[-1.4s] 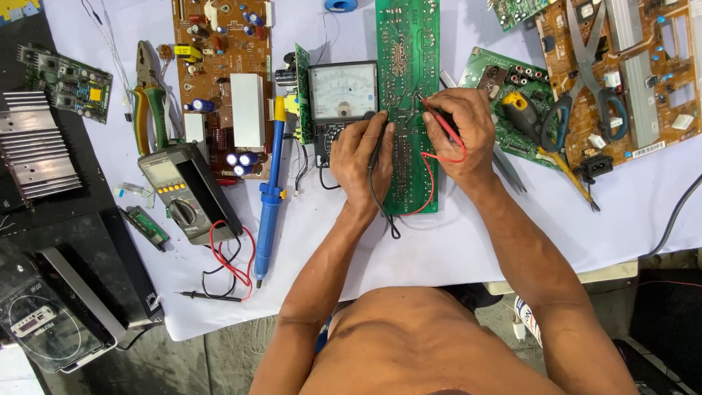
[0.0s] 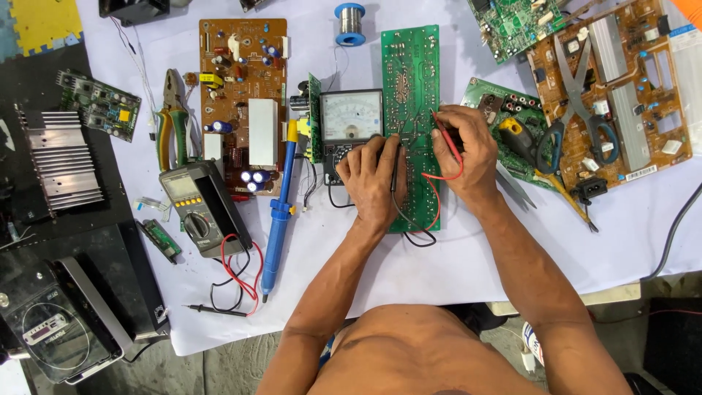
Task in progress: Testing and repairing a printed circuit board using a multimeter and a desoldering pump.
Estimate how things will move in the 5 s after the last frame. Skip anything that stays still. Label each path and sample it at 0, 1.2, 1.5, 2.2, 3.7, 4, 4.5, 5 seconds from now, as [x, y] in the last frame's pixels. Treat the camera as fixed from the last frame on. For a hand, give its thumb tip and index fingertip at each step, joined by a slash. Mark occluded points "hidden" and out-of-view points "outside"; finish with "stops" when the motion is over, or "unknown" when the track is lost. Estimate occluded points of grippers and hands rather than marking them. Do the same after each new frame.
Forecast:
red multimeter probe: [448, 139] [442, 159] [443, 157] [439, 160] [441, 164] [441, 165] [441, 169] [441, 171]
black multimeter probe: [395, 168] [388, 178] [386, 176] [387, 178] [377, 186] stops
left hand: [402, 147]/[398, 135] [402, 161]/[400, 154] [399, 159]/[397, 151] [399, 161]/[398, 152] [397, 173]/[394, 168] [396, 179]/[395, 175] [399, 183]/[397, 178] [399, 187]/[397, 181]
right hand: [436, 126]/[438, 116] [426, 152]/[425, 140] [425, 148]/[424, 140] [420, 151]/[418, 142] [419, 160]/[418, 152] [422, 165]/[420, 158] [425, 171]/[425, 164] [424, 175]/[424, 167]

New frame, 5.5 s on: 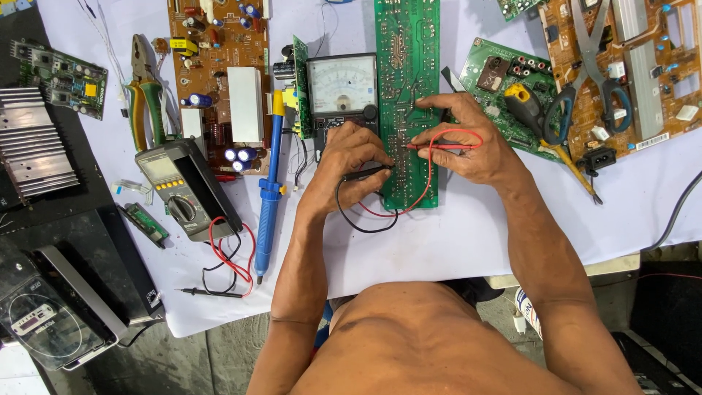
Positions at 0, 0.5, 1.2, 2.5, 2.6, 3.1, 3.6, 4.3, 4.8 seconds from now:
red multimeter probe: [438, 146] [432, 193] [432, 184] [425, 176] [428, 172] [428, 171] [427, 180] [428, 198] [428, 200]
black multimeter probe: [365, 172] [366, 189] [367, 192] [371, 189] [371, 189] [374, 185] [371, 187] [364, 198] [363, 201]
left hand: [392, 174]/[390, 168] [391, 176]/[390, 169] [391, 177]/[390, 169] [393, 168]/[391, 160] [392, 166]/[389, 158] [392, 163]/[390, 155] [394, 167]/[390, 160] [390, 184]/[390, 178] [390, 191]/[390, 185]
right hand: [421, 152]/[418, 142] [411, 184]/[409, 169] [414, 174]/[416, 162] [411, 170]/[414, 158] [413, 167]/[415, 153] [412, 160]/[414, 148] [410, 171]/[409, 160] [413, 191]/[412, 179] [412, 193]/[412, 182]

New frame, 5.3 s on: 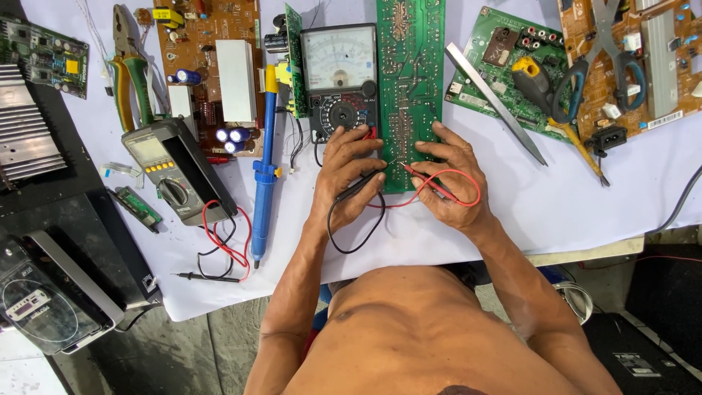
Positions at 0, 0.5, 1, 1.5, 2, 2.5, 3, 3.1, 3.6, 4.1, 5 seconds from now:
red multimeter probe: [430, 183] [430, 185] [430, 183] [433, 183] [437, 181] [432, 175] [432, 173] [432, 175] [431, 175] [433, 171] [431, 167]
left hand: [387, 173]/[386, 166] [388, 175]/[388, 168] [390, 177]/[389, 170] [391, 177]/[391, 170] [391, 172]/[391, 165] [393, 168]/[393, 158] [391, 169]/[390, 160] [391, 169]/[390, 161] [387, 170]/[388, 162] [387, 165]/[388, 156] [393, 158]/[392, 148]
right hand: [414, 176]/[412, 166] [414, 179]/[412, 169] [416, 178]/[414, 168] [418, 176]/[418, 166] [419, 173]/[420, 162] [419, 171]/[421, 158] [418, 166]/[419, 154] [418, 168]/[419, 157] [417, 166]/[418, 156] [419, 163]/[421, 153] [417, 158]/[419, 148]

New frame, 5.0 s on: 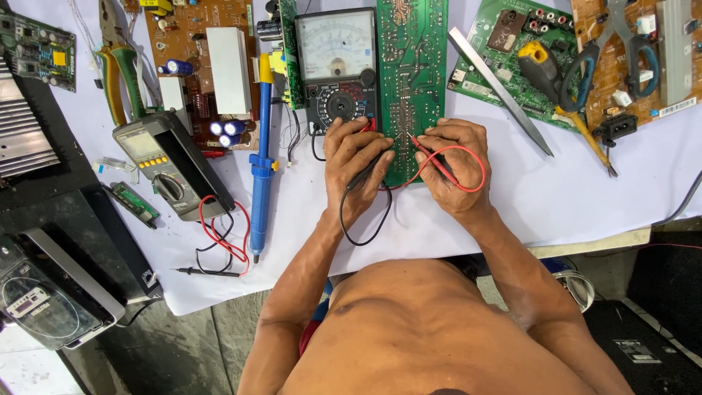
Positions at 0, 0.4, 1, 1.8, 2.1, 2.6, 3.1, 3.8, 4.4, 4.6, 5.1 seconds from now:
red multimeter probe: [433, 160] [435, 157] [432, 152] [436, 149] [434, 143] [425, 142] [424, 135] [420, 129] [422, 134] stops
black multimeter probe: [365, 170] [363, 170] [366, 168] [366, 163] [366, 159] [363, 161] [364, 160] [367, 154] [361, 159] stops
left hand: [394, 152]/[392, 141] [391, 150]/[390, 140] [393, 146]/[390, 135] [391, 139]/[390, 130] [391, 135]/[387, 123] [386, 132]/[383, 123] stops
right hand: [418, 151]/[420, 140] [419, 149]/[421, 138] [416, 144]/[420, 133] [419, 136]/[422, 128] [419, 131]/[422, 121] [406, 128]/[406, 119] [407, 122]/[407, 112] [404, 119]/[404, 106] [407, 124]/[407, 113] stops

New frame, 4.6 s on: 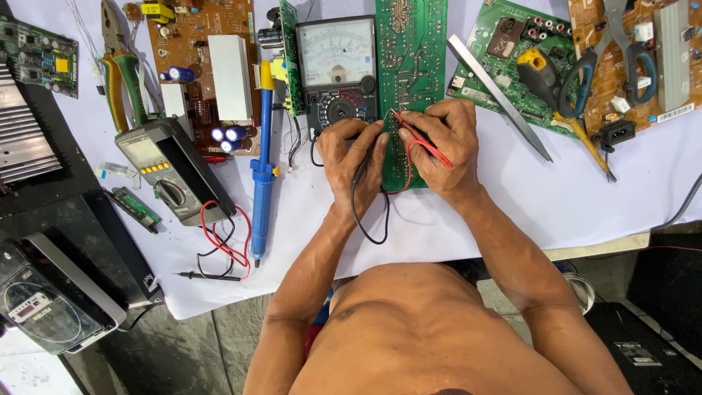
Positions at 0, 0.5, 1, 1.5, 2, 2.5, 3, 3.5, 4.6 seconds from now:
red multimeter probe: [422, 139] [421, 141] [421, 141] [422, 139] [421, 136] [431, 163] [421, 212] stops
black multimeter probe: [364, 161] [360, 164] [360, 165] [361, 164] [366, 161] [369, 171] [375, 218] [368, 223] hidden
long flat metal blade tool: [499, 98] [499, 98] [499, 98] [499, 98] [499, 98] [499, 98] [494, 97] [395, 193] [496, 162]
left hand: [384, 134]/[382, 123] [383, 136]/[381, 126] [385, 138]/[384, 128] [383, 135]/[381, 123] [391, 136]/[386, 122] [395, 146]/[395, 139] [382, 188]/[393, 169] [374, 240]/[385, 187] [413, 162]/[399, 131]
right hand: [405, 128]/[405, 114] [406, 129]/[406, 119] [406, 129]/[407, 121] [405, 128]/[405, 116] [407, 126]/[408, 116] [410, 153]/[411, 142] [504, 135]/[519, 115] [416, 213]/[422, 196] [442, 121]/[438, 112]

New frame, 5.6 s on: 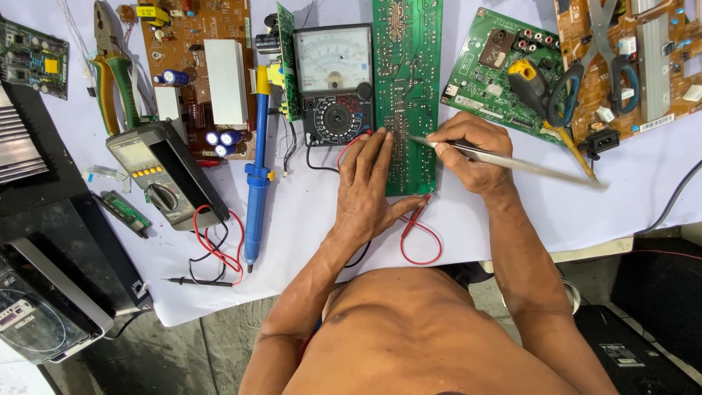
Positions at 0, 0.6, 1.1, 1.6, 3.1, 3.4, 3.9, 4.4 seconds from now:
long flat metal blade tool: [507, 161] [508, 166] [496, 172] [483, 178] [503, 176] [506, 169] [507, 170] [510, 176]
left hand: [427, 197]/[391, 136] [422, 196]/[377, 140] [421, 196]/[378, 136] stops
right hand: [434, 141]/[431, 139] [431, 145]/[427, 144] [422, 150]/[419, 147] [415, 152]/[412, 149] [421, 165]/[419, 166] [427, 158]/[424, 156] [429, 159]/[427, 157] [431, 170]/[429, 169]

